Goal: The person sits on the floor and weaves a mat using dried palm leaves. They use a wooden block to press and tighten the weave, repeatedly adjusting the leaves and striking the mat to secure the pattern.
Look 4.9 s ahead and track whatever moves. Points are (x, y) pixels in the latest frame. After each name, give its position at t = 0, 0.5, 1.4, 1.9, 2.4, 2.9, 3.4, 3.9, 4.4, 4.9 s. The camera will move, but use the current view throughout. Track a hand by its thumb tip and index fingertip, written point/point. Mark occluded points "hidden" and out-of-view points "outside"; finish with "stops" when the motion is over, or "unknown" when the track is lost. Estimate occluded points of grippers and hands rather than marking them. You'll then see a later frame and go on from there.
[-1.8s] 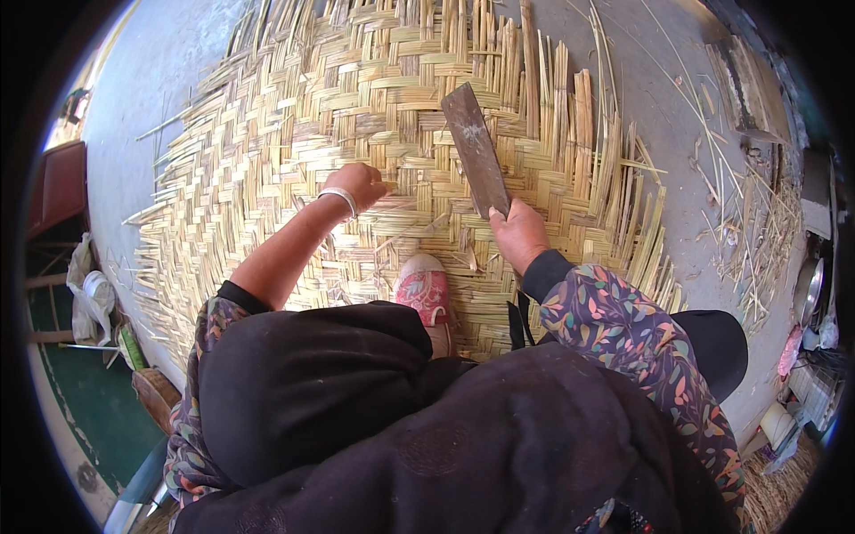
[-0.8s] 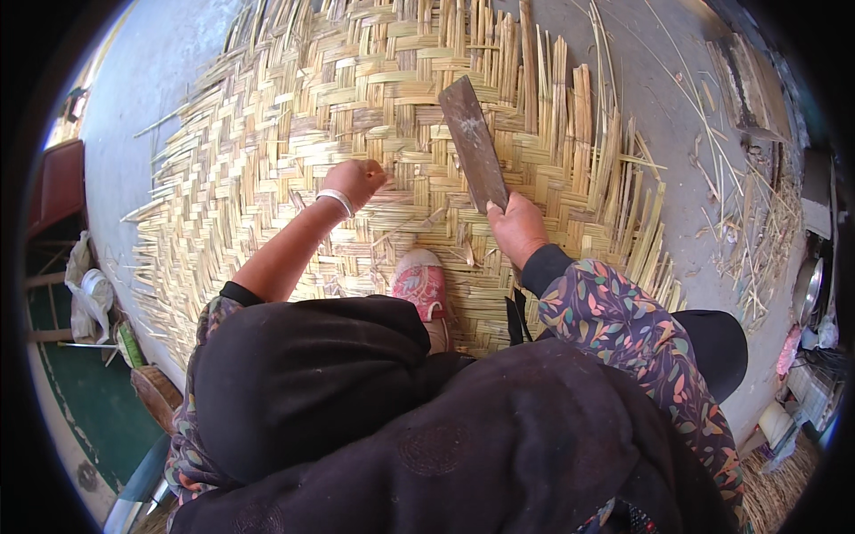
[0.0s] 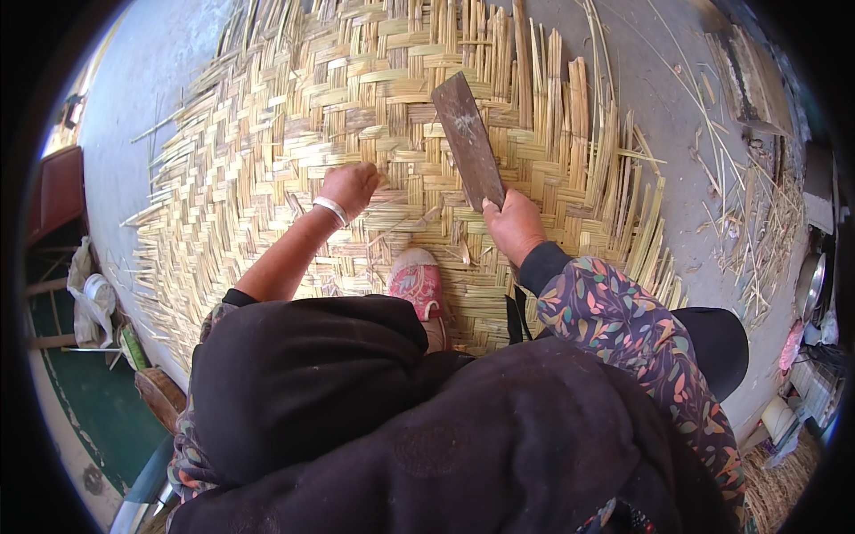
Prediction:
rusty cleaver: (469, 144) (471, 143) (471, 145) (471, 146) (468, 146) (457, 152) (509, 100) (510, 136) (502, 139) (499, 121)
left hand: (382, 176)/(368, 183) (386, 170)/(372, 172) (377, 165)/(350, 133) (360, 192)/(340, 174) (376, 202)/(354, 178) (371, 203)/(357, 178) (434, 119)/(427, 77) (444, 105)/(437, 71) (436, 110)/(432, 68) (426, 101)/(421, 63)
right hand: (485, 202)/(496, 205) (485, 200)/(496, 204) (486, 201)/(499, 209) (486, 203)/(497, 206) (485, 205)/(495, 204) (483, 208)/(489, 202) (528, 156)/(532, 152) (536, 183)/(535, 177) (531, 191)/(532, 187) (524, 172)/(527, 173)

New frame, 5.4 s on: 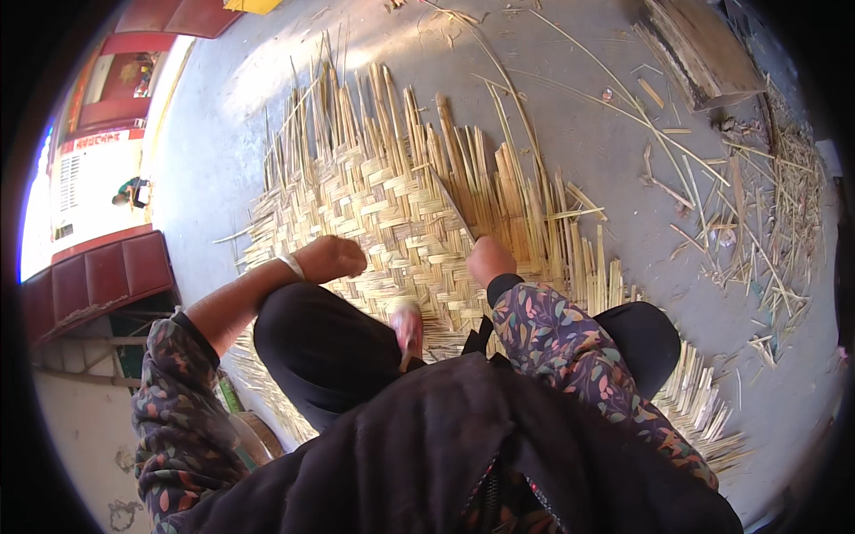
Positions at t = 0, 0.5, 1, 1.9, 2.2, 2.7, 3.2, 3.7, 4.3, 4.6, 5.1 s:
rusty cleaver: (454, 210) (461, 231) (436, 231) (444, 241) (439, 239) (450, 243) (456, 238) (476, 190) (477, 170) stops
left hand: (362, 266)/(361, 266) (408, 200)/(397, 205) (414, 202)/(405, 209) (422, 154)/(414, 153) (413, 156)/(408, 157) (430, 160)/(426, 161) (434, 159)/(424, 162) (432, 162)/(425, 162) (413, 146)/(413, 148) (417, 146)/(415, 147) (427, 152)/(426, 155)
right hand: (476, 254)/(479, 256) (481, 275)/(487, 275) (458, 274)/(464, 275) (457, 281)/(466, 288) (459, 284)/(467, 284) (465, 286)/(475, 289) (469, 275)/(479, 277) (487, 224)/(497, 225) (496, 195)/(504, 193) stops

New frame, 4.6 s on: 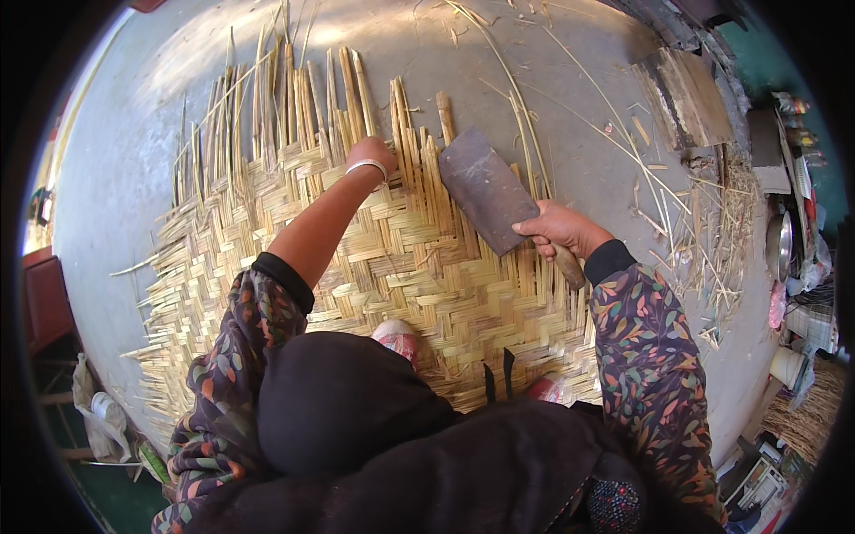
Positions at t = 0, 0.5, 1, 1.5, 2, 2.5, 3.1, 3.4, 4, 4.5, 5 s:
rusty cleaver: (489, 194) (490, 196) (491, 202) (494, 224) (472, 272) (464, 287) (480, 296) (479, 298) (466, 299) (491, 306) (481, 310)
left hand: (387, 155)/(381, 156) (400, 164)/(395, 166) (409, 146)/(408, 143) (421, 149)/(425, 151) (412, 165)/(416, 165) (417, 170)/(415, 171) (391, 147)/(376, 136) (420, 162)/(412, 159) (410, 170)/(396, 165) (435, 172)/(421, 169) (437, 187)/(422, 185)
right hand: (515, 226)/(517, 223) (516, 231)/(515, 227) (515, 247)/(519, 245) (520, 274)/(522, 272) (496, 320)/(501, 322) (487, 336)/(493, 341) (500, 343)/(503, 343) (500, 345)/(504, 344) (501, 346)/(502, 340) (515, 358)/(519, 353) (506, 361)/(510, 355)

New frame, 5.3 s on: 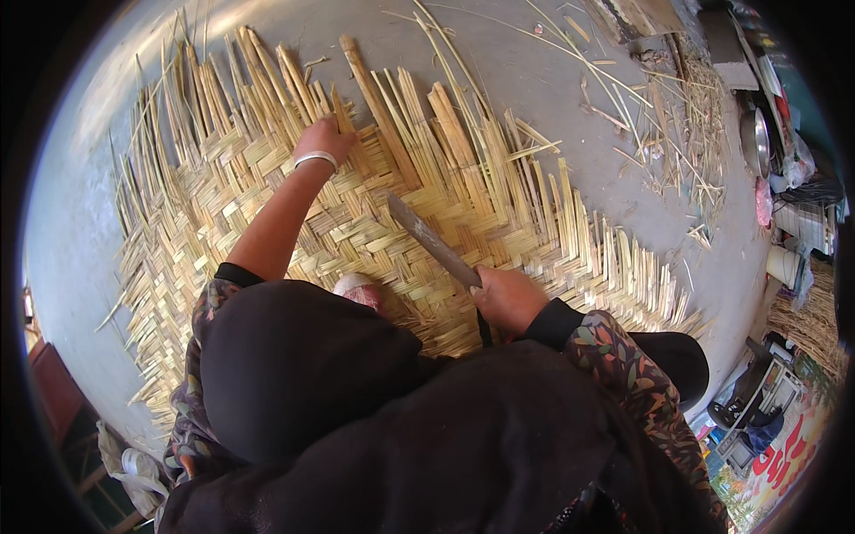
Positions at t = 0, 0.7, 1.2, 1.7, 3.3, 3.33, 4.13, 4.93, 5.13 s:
rusty cleaver: (436, 244) (469, 251) (461, 251) (467, 249) (488, 270) (490, 271) (500, 269) (522, 280) (517, 281)
left hand: (355, 134)/(335, 128) (390, 109)/(382, 117) (380, 120)/(366, 117) (379, 122)/(363, 125) (407, 147)/(388, 154) (406, 145)/(386, 153) (434, 142)/(418, 148) (429, 151)/(424, 144) (449, 183)/(462, 172)
right hand: (476, 292)/(483, 284) (508, 295)/(508, 296) (503, 299)/(504, 293) (505, 294)/(505, 287) (523, 316)/(526, 305) (526, 316)/(528, 305) (542, 329)/(545, 316) (551, 329)/(553, 318) (543, 334)/(546, 320)

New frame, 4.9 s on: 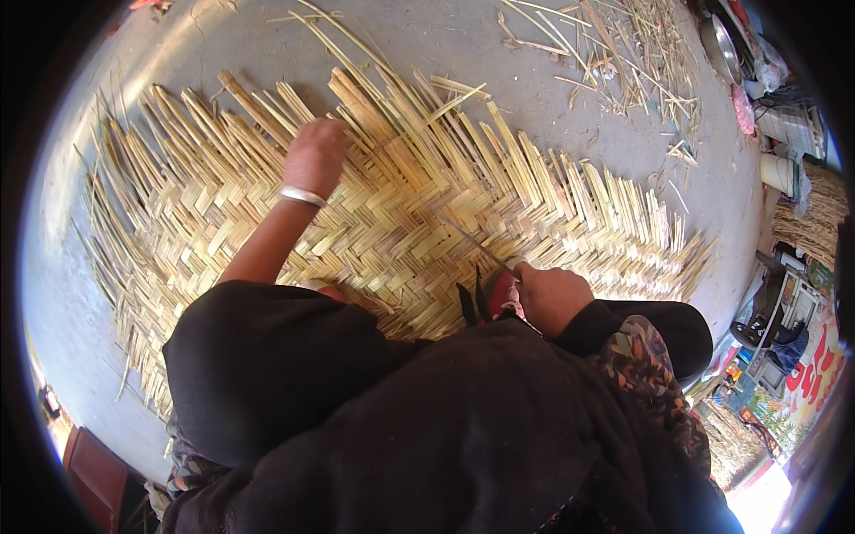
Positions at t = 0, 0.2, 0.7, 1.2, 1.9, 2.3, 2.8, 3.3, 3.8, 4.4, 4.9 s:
rusty cleaver: (478, 244) (473, 246) (478, 245) (488, 236) (477, 236) (487, 237) (496, 243) (507, 242) (486, 261) (470, 262) (470, 262)
long thin curved reed: (361, 47) (361, 47) (361, 47) (361, 47) (361, 47) (361, 47) (361, 47) (361, 47) (361, 47) (346, 17) (355, 7)
left hand: (347, 139)/(342, 133) (377, 164)/(388, 149) (367, 149)/(378, 132) (370, 149)/(389, 128) (388, 155)/(376, 145) (385, 155)/(389, 147) (430, 164)/(422, 145) (430, 159)/(437, 142) (454, 161)/(467, 145) (449, 160)/(451, 157) (436, 126)/(435, 115)
right hand: (522, 290)/(524, 277) (515, 297)/(517, 281) (531, 297)/(530, 284) (536, 280)/(542, 276) (532, 285)/(531, 276) (541, 291)/(542, 281) (546, 297)/(546, 288) (556, 296)/(557, 289) (543, 310)/(540, 296) (526, 307)/(533, 305) (522, 308)/(529, 292)

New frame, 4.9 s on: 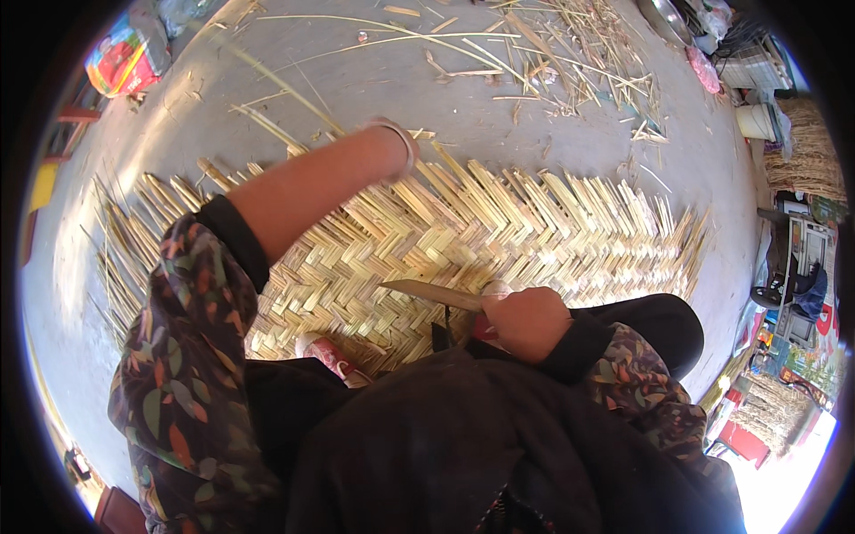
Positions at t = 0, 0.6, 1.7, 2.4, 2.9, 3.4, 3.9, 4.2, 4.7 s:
rusty cleaver: (437, 295) (415, 178) (414, 189) (401, 203) (391, 208) (390, 203) (384, 212) (384, 212) (396, 205)
long thin curved reed: (289, 89) (259, 87) hidden (312, 71) stops
left hand: (386, 177)/(386, 166) (372, 160)/(356, 152) (456, 122)/(446, 119) (400, 158)/(388, 155) (399, 156)/(396, 153) (373, 76)/(360, 81) (416, 157)/(400, 154) (397, 157)/(386, 156) (355, 149)/(344, 148)
right hand: (494, 328)/(500, 312) (489, 194)/(475, 175) (465, 199)/(459, 179) (452, 231)/(452, 230) (434, 245)/(433, 240) (435, 247)/(434, 242) (437, 248)/(437, 242) (438, 249)/(437, 242) (451, 230)/(450, 226)

